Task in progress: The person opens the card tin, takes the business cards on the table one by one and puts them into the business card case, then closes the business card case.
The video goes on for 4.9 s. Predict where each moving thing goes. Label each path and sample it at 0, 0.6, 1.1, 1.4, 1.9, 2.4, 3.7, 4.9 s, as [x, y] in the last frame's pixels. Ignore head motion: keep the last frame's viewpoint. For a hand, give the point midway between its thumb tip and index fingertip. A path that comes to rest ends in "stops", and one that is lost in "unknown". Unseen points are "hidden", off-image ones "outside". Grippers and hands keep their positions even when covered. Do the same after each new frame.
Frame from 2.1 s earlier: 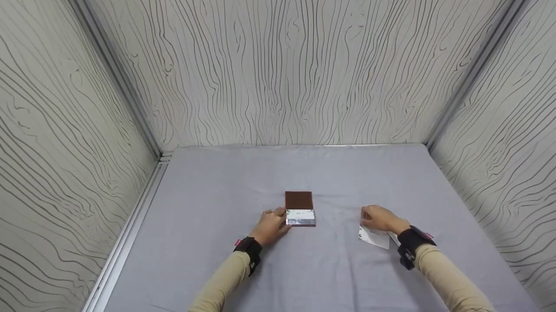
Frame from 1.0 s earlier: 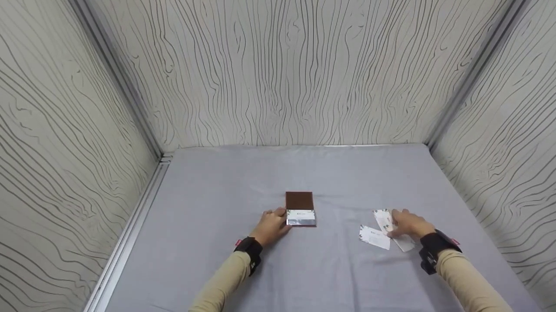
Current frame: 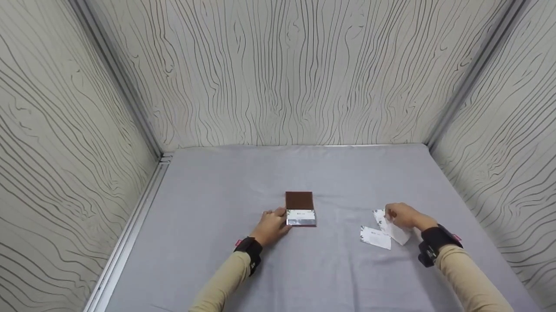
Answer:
white business card with dark floral corners: [396, 231] [376, 218] [352, 212] [339, 211] [324, 208] [307, 205] [298, 212] [298, 215]
right hand: [400, 227] [381, 215] [356, 209] [345, 209] [332, 207] [318, 206] [308, 216] [307, 223]

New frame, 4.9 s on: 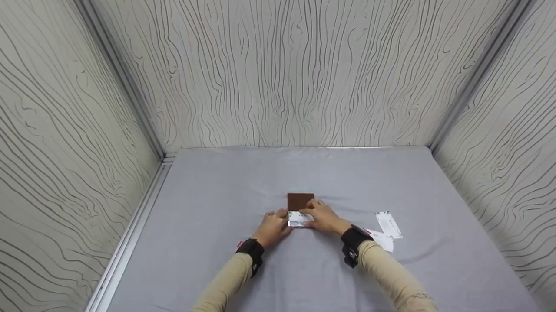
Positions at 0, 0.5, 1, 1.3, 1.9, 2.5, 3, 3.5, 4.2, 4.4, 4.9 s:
white business card with dark floral corners: [382, 241] [382, 241] [382, 241] [382, 241] [378, 241] [379, 242] [377, 230] [363, 222] [338, 215] [332, 213] [325, 212]
right hand: [308, 225] [321, 222] [347, 230] [361, 236] [380, 243] [381, 243] [379, 234] [365, 225] [347, 215] [343, 214] [335, 212]

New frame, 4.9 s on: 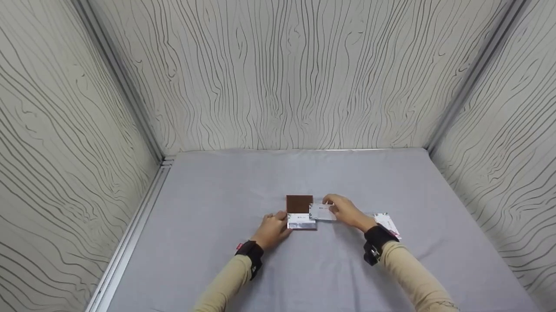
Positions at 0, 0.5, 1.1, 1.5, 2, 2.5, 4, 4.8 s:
white business card with dark floral corners: [322, 211] [310, 212] [300, 214] [300, 214] stops
right hand: [334, 213] [322, 213] [311, 215] [311, 217] [311, 219] [311, 224] [325, 223] [361, 230]

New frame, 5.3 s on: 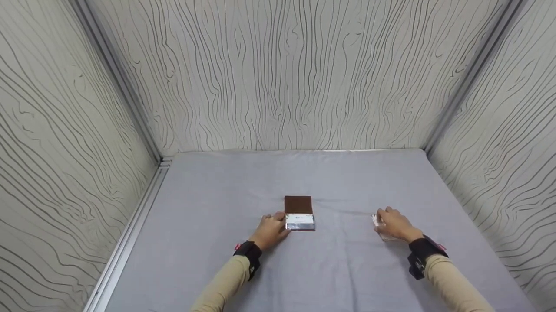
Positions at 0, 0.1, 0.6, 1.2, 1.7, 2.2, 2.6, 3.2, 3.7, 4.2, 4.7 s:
white business card with dark floral corners: [377, 223] [379, 223] [381, 224] [380, 220] [370, 215] [351, 212] [331, 210] [310, 209] [299, 212] [298, 216] [298, 217]
right hand: [383, 233] [386, 233] [390, 234] [391, 224] [379, 215] [360, 214] [340, 214] [321, 211] [311, 212] [308, 216] [307, 219]

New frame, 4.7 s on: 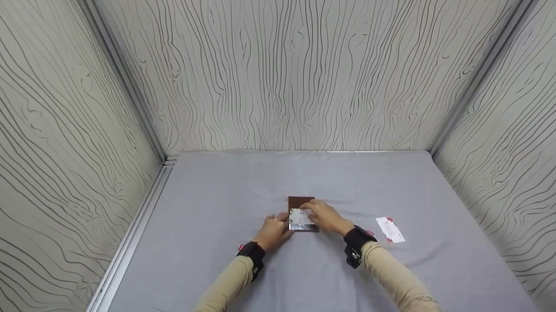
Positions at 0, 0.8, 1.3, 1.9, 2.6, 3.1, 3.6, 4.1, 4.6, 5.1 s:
right hand: [311, 220] [310, 228] [310, 227] [335, 225] [371, 230] [385, 234] [390, 235] [392, 235] [393, 234] [394, 225]

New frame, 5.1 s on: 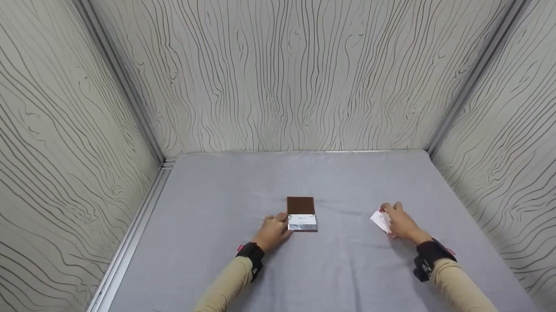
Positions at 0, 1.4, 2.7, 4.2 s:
white business card with red floral corners: [381, 222] [325, 210] [301, 216] [301, 218]
right hand: [392, 224] [337, 212] [312, 217] [312, 221]

